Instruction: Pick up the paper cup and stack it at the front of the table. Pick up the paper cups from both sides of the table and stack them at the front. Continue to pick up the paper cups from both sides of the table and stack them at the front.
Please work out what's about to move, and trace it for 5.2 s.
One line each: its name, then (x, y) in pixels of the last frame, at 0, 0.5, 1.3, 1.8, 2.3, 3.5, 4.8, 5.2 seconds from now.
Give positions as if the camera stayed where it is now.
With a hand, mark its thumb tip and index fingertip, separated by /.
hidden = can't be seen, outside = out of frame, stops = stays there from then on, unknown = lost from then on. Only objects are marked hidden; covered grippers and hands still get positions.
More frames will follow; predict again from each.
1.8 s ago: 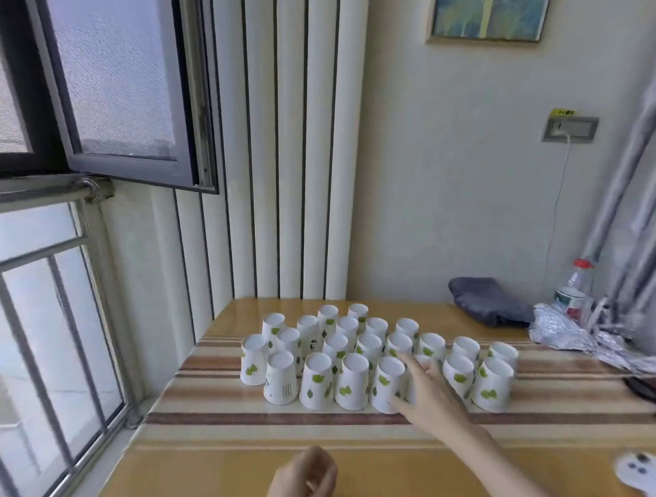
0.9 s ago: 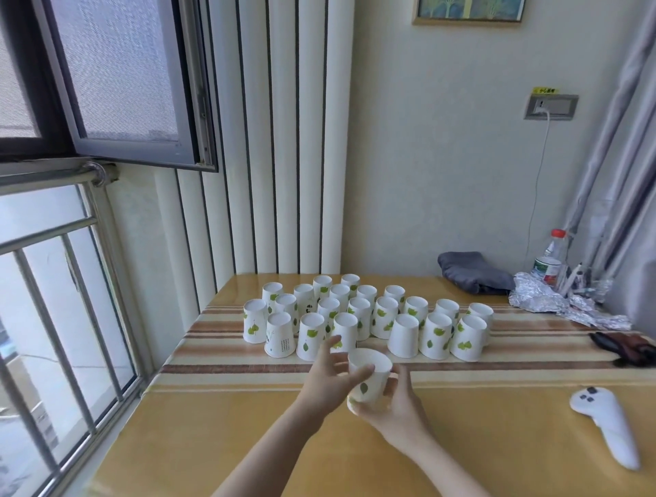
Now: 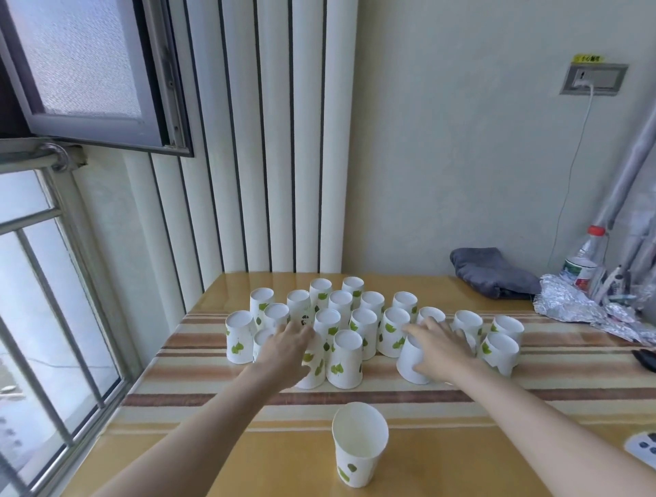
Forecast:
leaf-print paper cup: (311, 364) (312, 351) (368, 391) (358, 398) (364, 433) hidden hidden hidden
white paper cup: (414, 361) (420, 367) (423, 382) (436, 358) (412, 355) (362, 426) hidden hidden
paper cup with printed text: (263, 345) (263, 345) (263, 345) (263, 345) (263, 345) (266, 364) hidden hidden
leaf-print paper cup: (461, 359) (461, 359) (461, 359) (461, 359) (461, 359) (453, 366) (365, 414) (365, 414)
left hand: (308, 363)/(312, 323) (323, 350)/(313, 317) (396, 429)/(363, 351) (368, 441)/(358, 364) (364, 460)/(346, 367) (270, 371)/(249, 337) (247, 330)/(233, 308) (261, 332)/(246, 295)
right hand: (419, 360)/(403, 325) (426, 374)/(428, 345) (404, 428)/(425, 354) (422, 372)/(454, 333) (396, 382)/(424, 330) (450, 372)/(471, 342) (362, 332)/(370, 317) (321, 353)/(339, 314)

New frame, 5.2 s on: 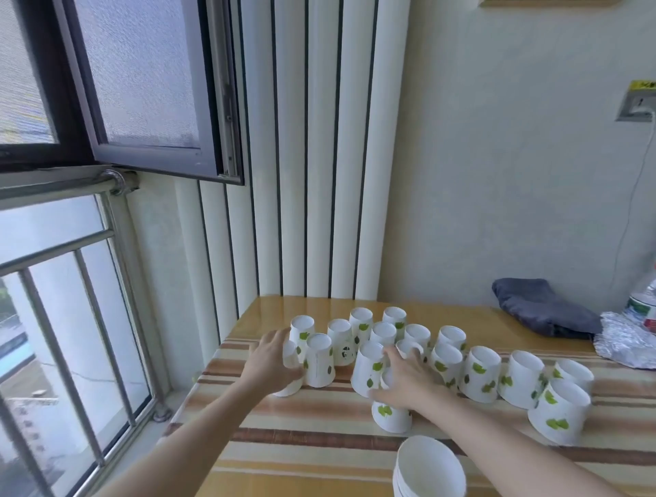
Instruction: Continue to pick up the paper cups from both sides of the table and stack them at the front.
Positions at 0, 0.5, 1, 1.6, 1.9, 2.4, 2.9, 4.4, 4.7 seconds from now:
leaf-print paper cup: (288, 369) (281, 346) (419, 408) (435, 494) hidden hidden hidden hidden hidden
leaf-print paper cup: (392, 404) (435, 375) (553, 429) (435, 408) (423, 453) (423, 453) (423, 453) hidden hidden
leaf-print paper cup: (319, 360) (319, 360) (319, 360) (319, 360) (319, 360) (324, 359) (305, 357) hidden hidden
leaf-print paper cup: (434, 393) (434, 393) (434, 393) (434, 393) (434, 393) (405, 373) (447, 361) (423, 443) (423, 443)
left hand: (306, 365)/(289, 324) (291, 364)/(261, 351) (443, 457)/(388, 359) (382, 470)/(345, 383) (322, 389)/(309, 356) (334, 364)/(332, 327) (325, 363)/(293, 367) (299, 347)/(300, 313) (300, 344)/(319, 311)
right hand: (369, 391)/(385, 349) (431, 359)/(448, 370) (566, 444)/(556, 435) (438, 468)/(455, 380) (473, 370)/(466, 361) (403, 374)/(395, 338) (449, 378)/(477, 360) (476, 394)/(455, 350) (451, 373)/(420, 335)

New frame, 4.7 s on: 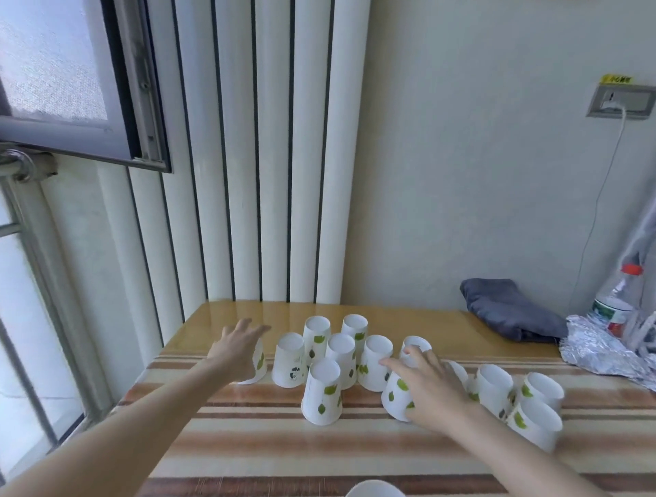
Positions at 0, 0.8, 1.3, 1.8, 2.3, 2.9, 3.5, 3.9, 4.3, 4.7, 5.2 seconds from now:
leaf-print paper cup: (252, 362) (306, 411) outside hidden hidden hidden hidden hidden hidden hidden hidden
leaf-print paper cup: (402, 392) (519, 458) outside outside outside outside hidden hidden hidden hidden hidden
leaf-print paper cup: (323, 391) (323, 391) (323, 391) (323, 391) (328, 395) (304, 386) outside outside outside hidden hidden
leaf-print paper cup: (454, 376) (454, 376) (454, 376) (454, 376) (444, 395) (456, 391) (528, 466) (439, 439) (456, 431) outside outside
left hand: (243, 364)/(269, 323) (335, 438)/(307, 402) outside/(382, 428) (297, 410)/(325, 417) (332, 405)/(334, 349) (323, 388)/(282, 392) outside/(371, 420) outside/(341, 459) (336, 461)/(346, 437) (329, 458)/(350, 443) (290, 353)/(292, 350)
right hand: (414, 396)/(381, 351) (524, 434)/(504, 449) outside outside/(422, 458) (457, 415)/(439, 362) (457, 411)/(495, 402) outside/(528, 490) outside/(437, 451) outside/(461, 442) outside/(442, 462) (512, 427)/(521, 400)

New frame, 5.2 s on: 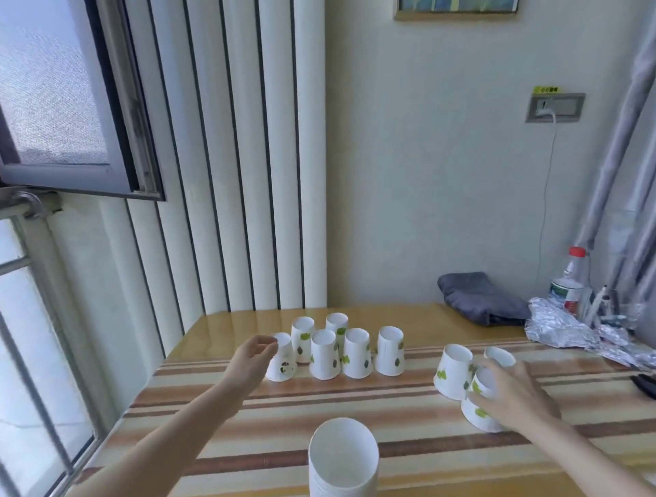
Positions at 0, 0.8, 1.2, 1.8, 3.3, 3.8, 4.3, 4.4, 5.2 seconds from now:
paper cup with recycling mark: (281, 357) (253, 348) (305, 392) (337, 487) hidden hidden hidden hidden hidden
leaf-print paper cup: (485, 400) (463, 381) (449, 411) (361, 400) (346, 430) hidden hidden hidden hidden
leaf-print paper cup: (302, 338) (302, 338) (302, 338) (302, 338) (243, 352) (336, 413) hidden hidden hidden
leaf-print paper cup: (453, 371) (453, 371) (453, 371) (453, 371) (466, 393) (490, 404) (355, 391) (344, 416) (344, 416)
leaf-print paper cup: (499, 360) (499, 360) (499, 360) (499, 360) (499, 360) (499, 360) (499, 360) (499, 360) (492, 376)
left hand: (275, 345)/(277, 343) (262, 346)/(239, 344) (329, 426)/(296, 360) (278, 467)/(267, 371) (258, 357)/(223, 336) (353, 470)/(331, 368) (272, 420)/(282, 398) (272, 415)/(283, 403) (323, 368)/(329, 328)
right hand: (466, 390)/(475, 368) (447, 388)/(463, 349) (429, 436)/(451, 374) (337, 449)/(364, 354) (475, 393)/(467, 395) (476, 451)/(506, 381) (329, 455)/(374, 373) (346, 473)/(386, 374) (484, 381)/(481, 353)

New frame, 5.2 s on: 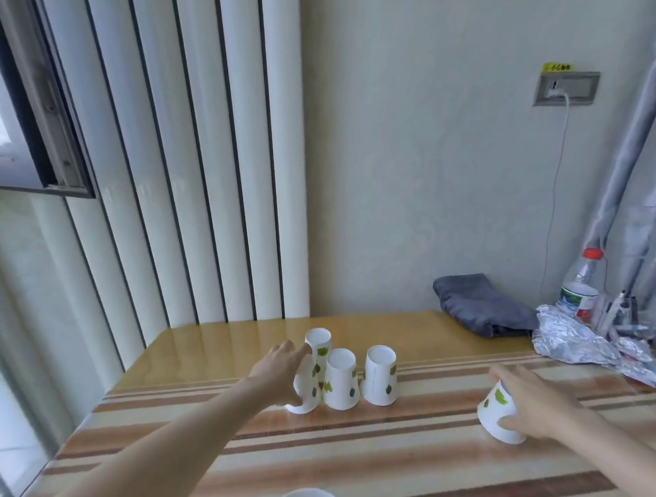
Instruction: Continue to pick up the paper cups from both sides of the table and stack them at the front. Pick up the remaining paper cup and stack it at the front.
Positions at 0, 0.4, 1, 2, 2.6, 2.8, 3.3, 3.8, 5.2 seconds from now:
leaf-print paper cup: (303, 385) (244, 393) outside hidden hidden hidden hidden hidden hidden
leaf-print paper cup: (504, 412) (491, 418) outside (322, 486) (322, 486) (322, 486) (322, 486) hidden hidden
leaf-print paper cup: (318, 349) (318, 349) (318, 349) (318, 349) (318, 360) (312, 362) (175, 408) outside hidden
leaf-print paper cup: (379, 375) (379, 375) (379, 375) (379, 375) (377, 379) (403, 386) (498, 486) outside (361, 490)
leaf-print paper cup: (340, 379) (340, 379) (340, 379) (340, 379) (340, 379) (340, 379) (340, 379) hidden (332, 367)
left hand: (300, 400)/(308, 348) (259, 373)/(246, 387) outside/(291, 419) (229, 431)/(235, 430) (308, 358)/(337, 326) (297, 365)/(309, 323) (193, 405)/(174, 349) outside/(237, 461) (255, 370)/(260, 373)
right hand: (495, 418)/(489, 381) (490, 401)/(491, 426) outside (396, 415)/(404, 373) (386, 387)/(372, 354) (400, 402)/(422, 373) outside/(488, 465) outside/(514, 447) (326, 372)/(348, 348)

